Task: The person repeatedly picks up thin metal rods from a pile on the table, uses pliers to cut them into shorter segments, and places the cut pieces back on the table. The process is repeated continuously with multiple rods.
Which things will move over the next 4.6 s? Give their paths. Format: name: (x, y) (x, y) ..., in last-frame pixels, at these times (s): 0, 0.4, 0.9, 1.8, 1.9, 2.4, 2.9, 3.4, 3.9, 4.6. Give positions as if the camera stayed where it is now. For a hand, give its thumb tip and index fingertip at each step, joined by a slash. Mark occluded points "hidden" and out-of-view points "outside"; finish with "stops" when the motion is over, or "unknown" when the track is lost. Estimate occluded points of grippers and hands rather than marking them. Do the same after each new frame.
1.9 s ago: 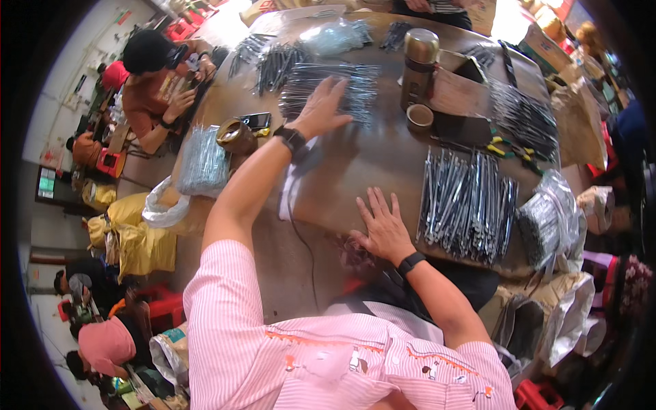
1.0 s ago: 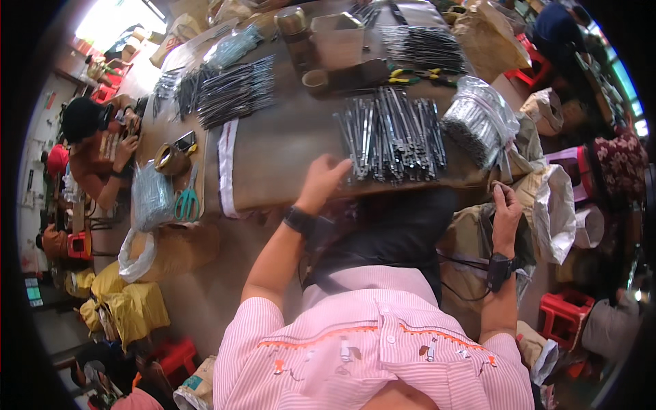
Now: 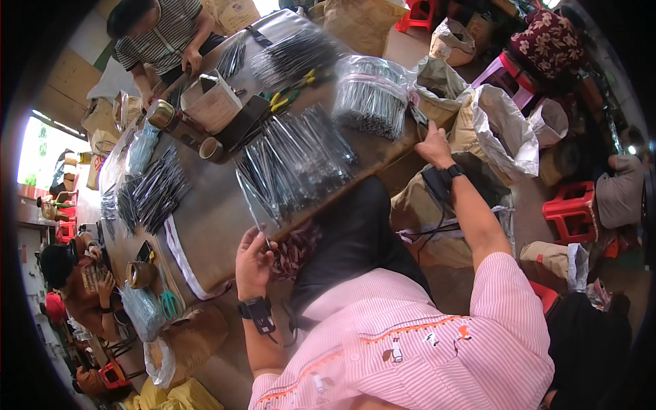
pliers with brown handles: (420, 123) (434, 146) (431, 148) (415, 127) (416, 126) (438, 144) (427, 125) (405, 164) (369, 188) (361, 207)
flat shiny metal rod: (253, 213) (256, 215) (259, 215) (263, 213) (263, 214) (249, 228) (262, 216) (282, 197) (304, 220) (304, 225)
thin metal wire rod: hidden hidden hidden hidden hidden (419, 128) (414, 122) (391, 133) (348, 202) (351, 208)
left hand: (259, 234)/(260, 225) (262, 237)/(263, 230) (266, 239)/(266, 231) (271, 239)/(271, 235) (271, 239)/(271, 236) (259, 254)/(258, 251) (273, 246)/(272, 241) (292, 237)/(292, 227) (322, 246)/(318, 235) (328, 244)/(321, 234)
right hand: (422, 143)/(430, 122) (433, 145)/(435, 149) (436, 138)/(425, 145) (411, 142)/(417, 136) (410, 142)/(415, 136) (427, 145)/(425, 143) (420, 114)/(416, 116) (396, 158)/(392, 153) (349, 197)/(352, 191) (339, 221)/(341, 212)

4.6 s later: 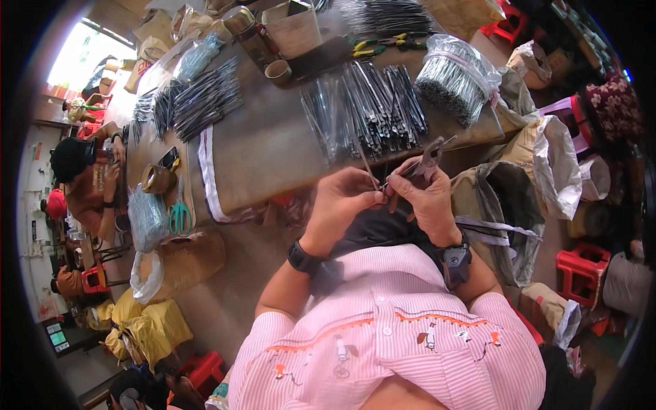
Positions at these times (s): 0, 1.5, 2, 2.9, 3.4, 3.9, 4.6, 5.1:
pliers with brown handles: (422, 169) (441, 180) (409, 186) (408, 183) (424, 168) (448, 175) (485, 138) (487, 150)
flat shiny metal rod: (365, 164) (414, 206) (425, 215) (398, 175) (255, 139) (251, 145) stops
thin metal wire rod: (418, 164) (404, 159) (408, 163) (381, 176) (262, 141) (257, 146) stops
left hand: (376, 195)/(372, 182) (379, 185)/(376, 175) (379, 188)/(383, 176) (375, 192)/(372, 178) (258, 170)/(254, 168) (322, 143)/(307, 145) (313, 147)/(314, 147) (309, 149)/(310, 147)
right hand: (395, 175)/(399, 168) (442, 180)/(426, 175) (417, 217)/(408, 178) (417, 201)/(416, 195) (423, 192)/(416, 176) (444, 194)/(435, 182) (473, 139)/(471, 137) (477, 143)/(476, 143)

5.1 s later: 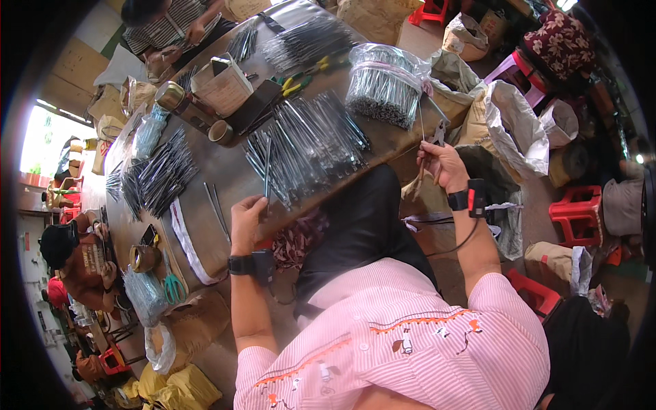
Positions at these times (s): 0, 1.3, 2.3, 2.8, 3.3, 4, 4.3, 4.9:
pliers with brown handles: (436, 142) (384, 157) (385, 180) (396, 168) (396, 176) (376, 177) (386, 180) (379, 207)
flat shiny metal rod: (268, 170) (287, 186) (326, 195) (314, 200) (332, 187) (345, 205) (359, 227) (394, 245)
thin metal wire rod: (422, 125) (373, 132) (377, 176) (356, 191) (361, 195) (359, 200) (359, 185) (365, 182)
left hand: (266, 199)/(267, 196) (280, 207)/(280, 196) (340, 221)/(335, 210) (332, 225)/(328, 213) (348, 235)/(350, 223) (342, 215)/(345, 213) (346, 215)/(347, 211) (343, 216)/(348, 201)
right hand: (423, 140)/(423, 140) (374, 172)/(370, 164) (360, 194)/(363, 189) (373, 169)/(373, 157) (375, 183)/(372, 176) (356, 194)/(360, 188) (370, 188)/(366, 194) (389, 234)/(373, 208)

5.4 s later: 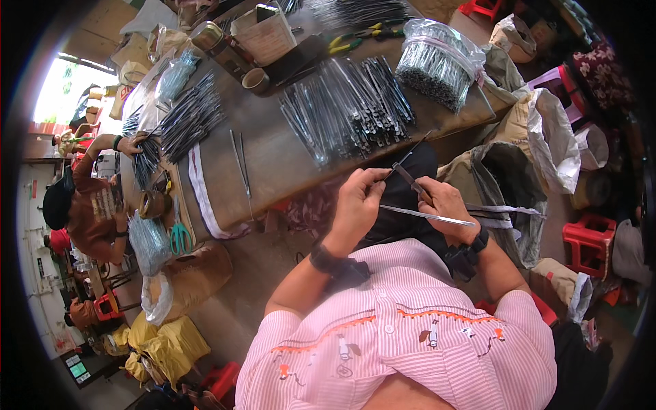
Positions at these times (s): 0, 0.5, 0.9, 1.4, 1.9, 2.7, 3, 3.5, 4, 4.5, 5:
pliers with brown handles: (410, 181) (408, 175) (394, 163) (400, 168) (414, 175) (335, 220) (361, 192) (350, 182) (341, 181) (355, 175) (368, 174)
flat shiny metal rod: (426, 216) (415, 167) (261, 158) (242, 157) (242, 172) stops
thin metal wire rod: (407, 156) (391, 156) hidden hidden hidden hidden hidden hidden hidden hidden hidden
left hand: (380, 185)/(387, 172) (367, 192)/(366, 173) (268, 177)/(264, 171) (251, 183)/(239, 182) (257, 178)/(237, 176) (351, 218)/(363, 208) (357, 229)/(354, 217) (308, 254)/(308, 251) (309, 271)/(310, 262) (289, 218)/(282, 206) (281, 198)/(272, 190)
right hand: (424, 201)/(418, 189) (419, 194)/(416, 186) (401, 190)/(394, 177) (406, 187)/(400, 179) (416, 197)/(411, 189) (361, 240)/(344, 206) (389, 195)/(376, 183) (375, 183)/(369, 170) (366, 181)/(358, 169) (375, 180)/(366, 164) (385, 181)/(378, 166)

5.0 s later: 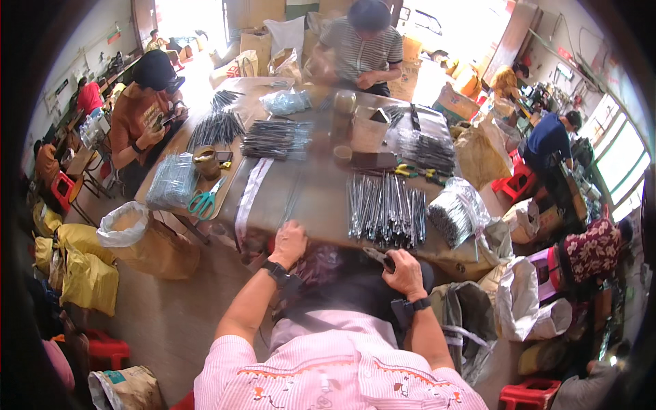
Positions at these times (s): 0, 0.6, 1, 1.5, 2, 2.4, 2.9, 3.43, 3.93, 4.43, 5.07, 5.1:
pliers with brown handles: (379, 257) (390, 262) (382, 259) (382, 259) (383, 257) (383, 257) (384, 258) (384, 258) (417, 249) (414, 266) (373, 284) (372, 284)
flat shiny metal rod: (291, 200) (286, 189) (282, 187) (283, 190) stops
flat shiny metal rod: (296, 201) (297, 190) (292, 188) (290, 191) stops
left hand: (304, 240)/(301, 230) (282, 215)/(274, 213) (280, 213)/(272, 207) (279, 215)/(271, 209) (350, 225)/(345, 217) (346, 222)/(340, 218) (352, 228)/(343, 218) (349, 227)/(344, 218) (350, 221)/(352, 222) (332, 225)/(329, 223) stops
right hand: (388, 268)/(390, 255) (393, 270)/(398, 260) (385, 266)/(390, 257) (384, 265)/(389, 255) (386, 266)/(391, 256) (386, 265)/(391, 256) (385, 265)/(391, 256) (386, 266)/(391, 256) (414, 259)/(408, 252) (409, 275)/(400, 270) (371, 290)/(375, 279) (371, 290)/(375, 279)

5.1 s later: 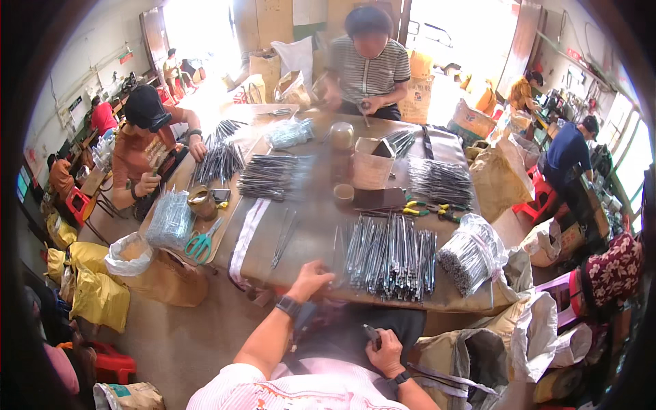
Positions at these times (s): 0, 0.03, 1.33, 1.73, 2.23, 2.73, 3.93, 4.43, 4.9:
pliers with brown handles: (373, 336) (372, 337) (430, 334) (434, 330) (460, 330) (480, 302) (459, 315) (429, 317) (411, 312)
flat shiny metal rod: (336, 246) (335, 245) (345, 246) (340, 251) (305, 259) (326, 260) (341, 276) (381, 296) (369, 288)
thin metal wire rod: hidden hidden hidden hidden hidden hidden (465, 288) (425, 311) (411, 302)
left hand: (333, 275)/(330, 271) (333, 275)/(330, 271) (335, 276)/(340, 271) (337, 282)/(338, 277) (307, 294)/(305, 287) (326, 297)/(326, 291) (340, 308)/(339, 301) (381, 323)/(381, 313) (371, 319)/(372, 311)
right hand: (371, 343)/(375, 332) (371, 342)/(376, 332) (440, 329)/(423, 323) (442, 330)/(425, 321) (479, 314)/(473, 318) (469, 291)/(469, 293) (451, 305)/(449, 305) (404, 313)/(409, 312) (390, 307)/(395, 304)

